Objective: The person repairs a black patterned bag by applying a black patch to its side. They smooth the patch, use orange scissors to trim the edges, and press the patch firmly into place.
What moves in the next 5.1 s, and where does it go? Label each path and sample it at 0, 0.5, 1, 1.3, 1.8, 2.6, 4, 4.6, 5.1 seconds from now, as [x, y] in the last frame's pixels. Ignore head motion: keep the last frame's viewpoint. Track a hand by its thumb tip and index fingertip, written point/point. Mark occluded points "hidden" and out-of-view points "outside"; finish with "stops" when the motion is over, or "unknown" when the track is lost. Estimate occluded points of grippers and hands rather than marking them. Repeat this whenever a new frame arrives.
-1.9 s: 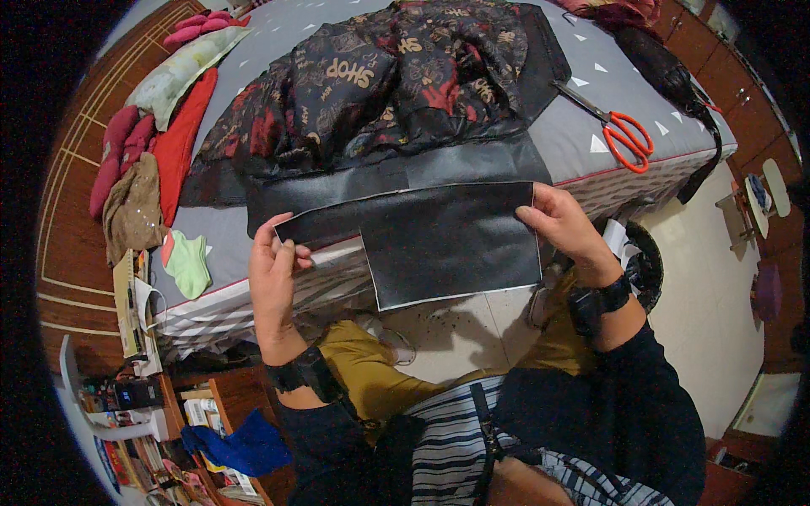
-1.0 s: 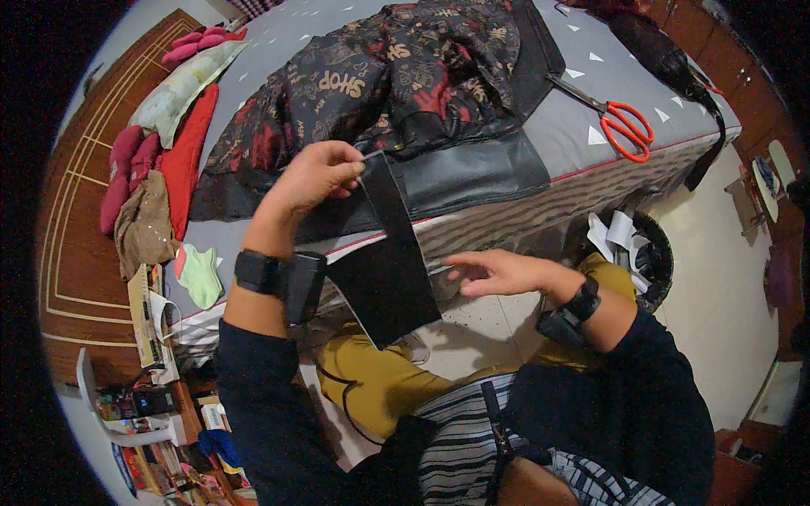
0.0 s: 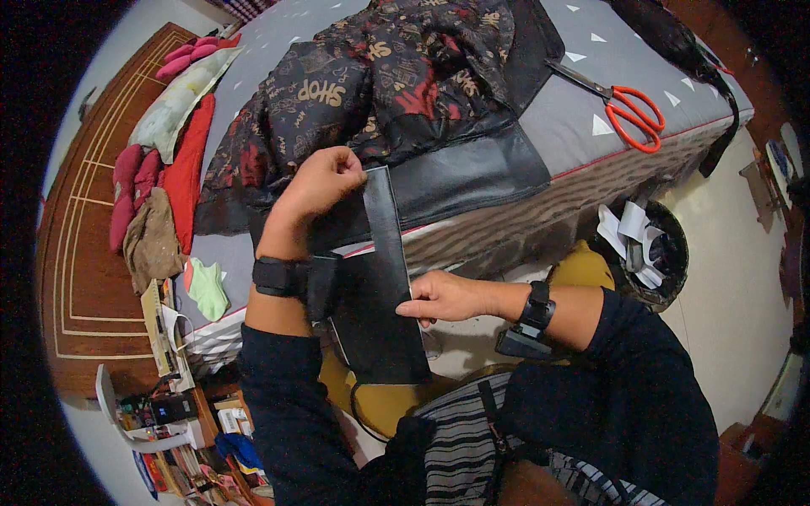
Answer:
black leather patch with white backing: [377, 307] [383, 306] [387, 314] [395, 306] [392, 304] [404, 315] [410, 308] [416, 301] [394, 279]
left hand: [362, 176]/[354, 179] [364, 178]/[354, 181] [354, 170]/[348, 171] [374, 179]/[363, 172] [384, 208]/[387, 178] [408, 221]/[403, 177] [411, 230]/[401, 189] [418, 225]/[407, 184] [264, 218]/[249, 223]
right hand: [397, 311]/[416, 321] [402, 310]/[420, 319] [409, 308]/[426, 320] [410, 302]/[422, 315] [407, 304]/[424, 318] [415, 302]/[432, 318] [422, 313]/[440, 320] [429, 268]/[411, 237] [418, 250]/[382, 213]

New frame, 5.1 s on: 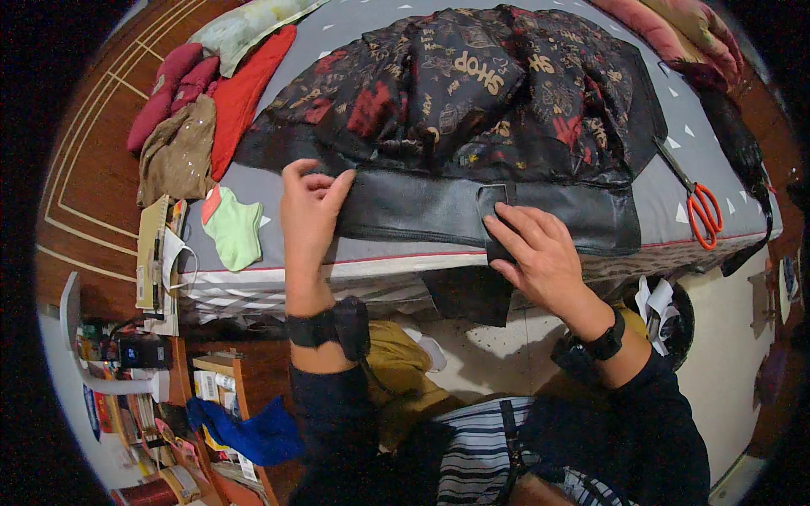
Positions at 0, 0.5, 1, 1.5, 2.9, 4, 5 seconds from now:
black leather patch with white backing: [473, 288] [476, 278] [471, 274] [471, 279] [480, 291] [481, 358] [481, 358]
left hand: [347, 171]/[321, 169] [353, 199]/[324, 184] [421, 236]/[431, 207] [410, 234]/[421, 185] [513, 241]/[525, 204] [443, 238]/[440, 209] [436, 235]/[416, 185]
right hand: [502, 267]/[490, 219] [507, 263]/[495, 228] [507, 259]/[496, 229] [504, 264]/[493, 231] [550, 193]/[544, 170] [452, 153]/[425, 137] [450, 192]/[428, 177]

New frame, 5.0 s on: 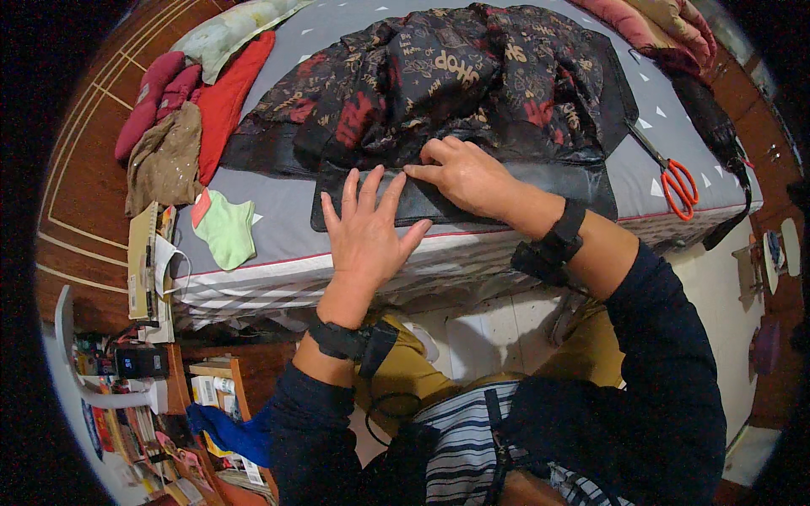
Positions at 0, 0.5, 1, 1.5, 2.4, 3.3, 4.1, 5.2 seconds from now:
black leather patch with white backing: [471, 342] [471, 342] [471, 342] [471, 342] [465, 350] [449, 354] [506, 199] [432, 181]
left hand: [421, 223]/[400, 177] [419, 222]/[395, 176] [402, 212]/[374, 172] [393, 207]/[374, 168] [448, 197]/[463, 159] [448, 214]/[456, 168] [363, 190]/[416, 186] [397, 219]/[389, 219]
right hand: [431, 182]/[410, 169] [432, 184]/[415, 172] [461, 190]/[452, 168] [501, 194]/[487, 167] [497, 354]/[496, 344] [472, 350]/[468, 343] [586, 277]/[575, 265] [522, 231]/[516, 233]

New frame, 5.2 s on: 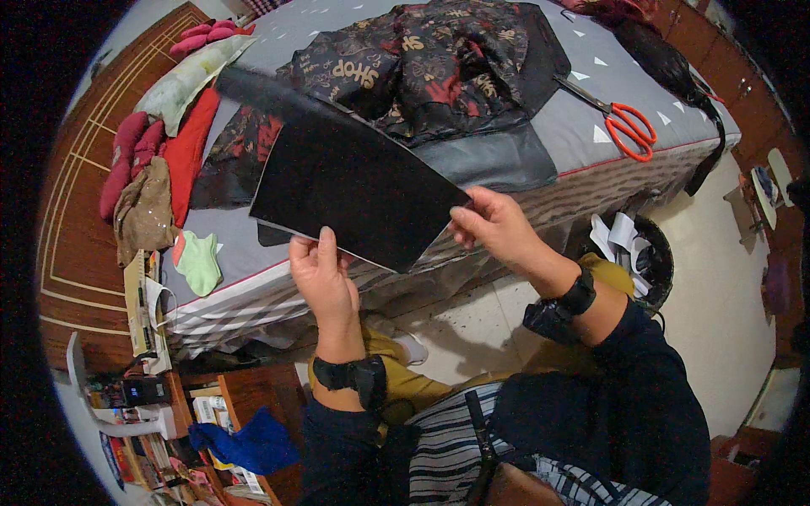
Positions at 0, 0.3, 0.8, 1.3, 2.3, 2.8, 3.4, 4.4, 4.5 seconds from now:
black leather patch with white backing: [352, 183] [367, 254] [329, 225] [338, 199] [331, 237] [346, 246] [341, 209] [335, 210] [333, 209]
left hand: [326, 225]/[321, 227] [364, 293]/[358, 282] [328, 269]/[328, 265] [329, 240]/[331, 241] [331, 279]/[330, 275] [346, 291]/[346, 283] [406, 249]/[403, 213] [419, 213]/[408, 173] [416, 213]/[407, 171]
right hand: [451, 211]/[448, 215] [432, 222]/[435, 225] [401, 250]/[408, 266] [402, 220]/[405, 242] [398, 277]/[406, 296] [412, 262]/[411, 276] [416, 232]/[414, 250] [420, 238]/[418, 253] [420, 239]/[419, 255]

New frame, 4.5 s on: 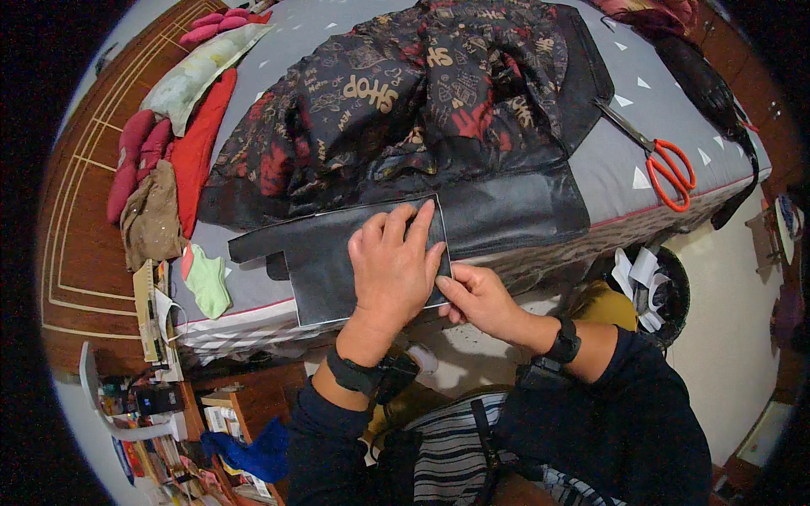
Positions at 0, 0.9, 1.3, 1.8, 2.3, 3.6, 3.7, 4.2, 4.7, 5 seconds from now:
black leather patch with white backing: [344, 253] [349, 257] [348, 252] [345, 253] [342, 254] [354, 242] [349, 242] [351, 240] [403, 220] [406, 225]
left hand: [435, 250]/[427, 206] [439, 255]/[432, 205] [434, 250]/[430, 201] [418, 241]/[428, 201] [427, 248]/[427, 201] [405, 301]/[411, 261] [397, 292]/[408, 261] [390, 290]/[405, 259] [390, 253]/[394, 240] [398, 243]/[388, 233]
right hand: [437, 280]/[435, 295] [441, 289]/[450, 312] [435, 286]/[444, 311] [437, 285]/[444, 307] [435, 280]/[442, 306] [470, 252]/[444, 237] [467, 259]/[443, 238] [460, 261]/[448, 246] [445, 240]/[448, 233] [444, 230]/[451, 224]

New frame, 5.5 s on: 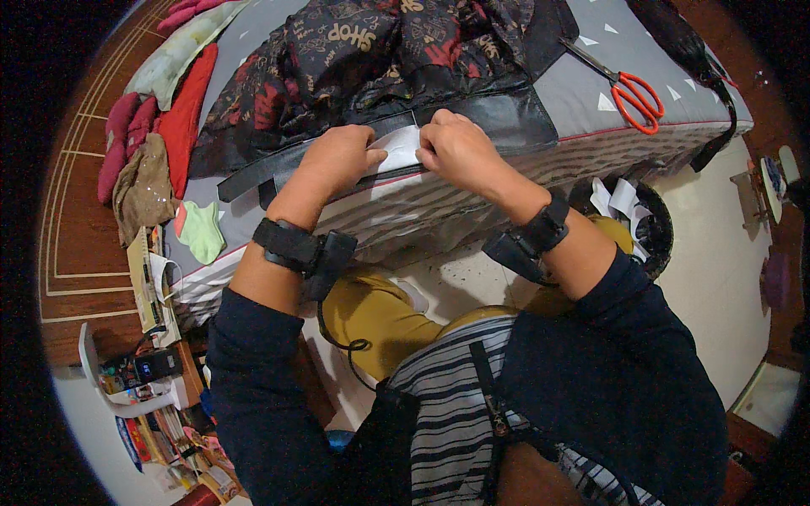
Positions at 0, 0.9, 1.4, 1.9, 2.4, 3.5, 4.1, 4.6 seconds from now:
black leather patch with white backing: [390, 148] [377, 150] [382, 150] [382, 147] [381, 147] [384, 154] [385, 151] [323, 160]
left hand: [383, 155]/[364, 149] [383, 151]/[364, 139] [385, 153]/[367, 141] [378, 143]/[366, 133] [381, 143]/[370, 133] [378, 155]/[367, 141] [375, 141]/[370, 124] [383, 161]/[381, 150]

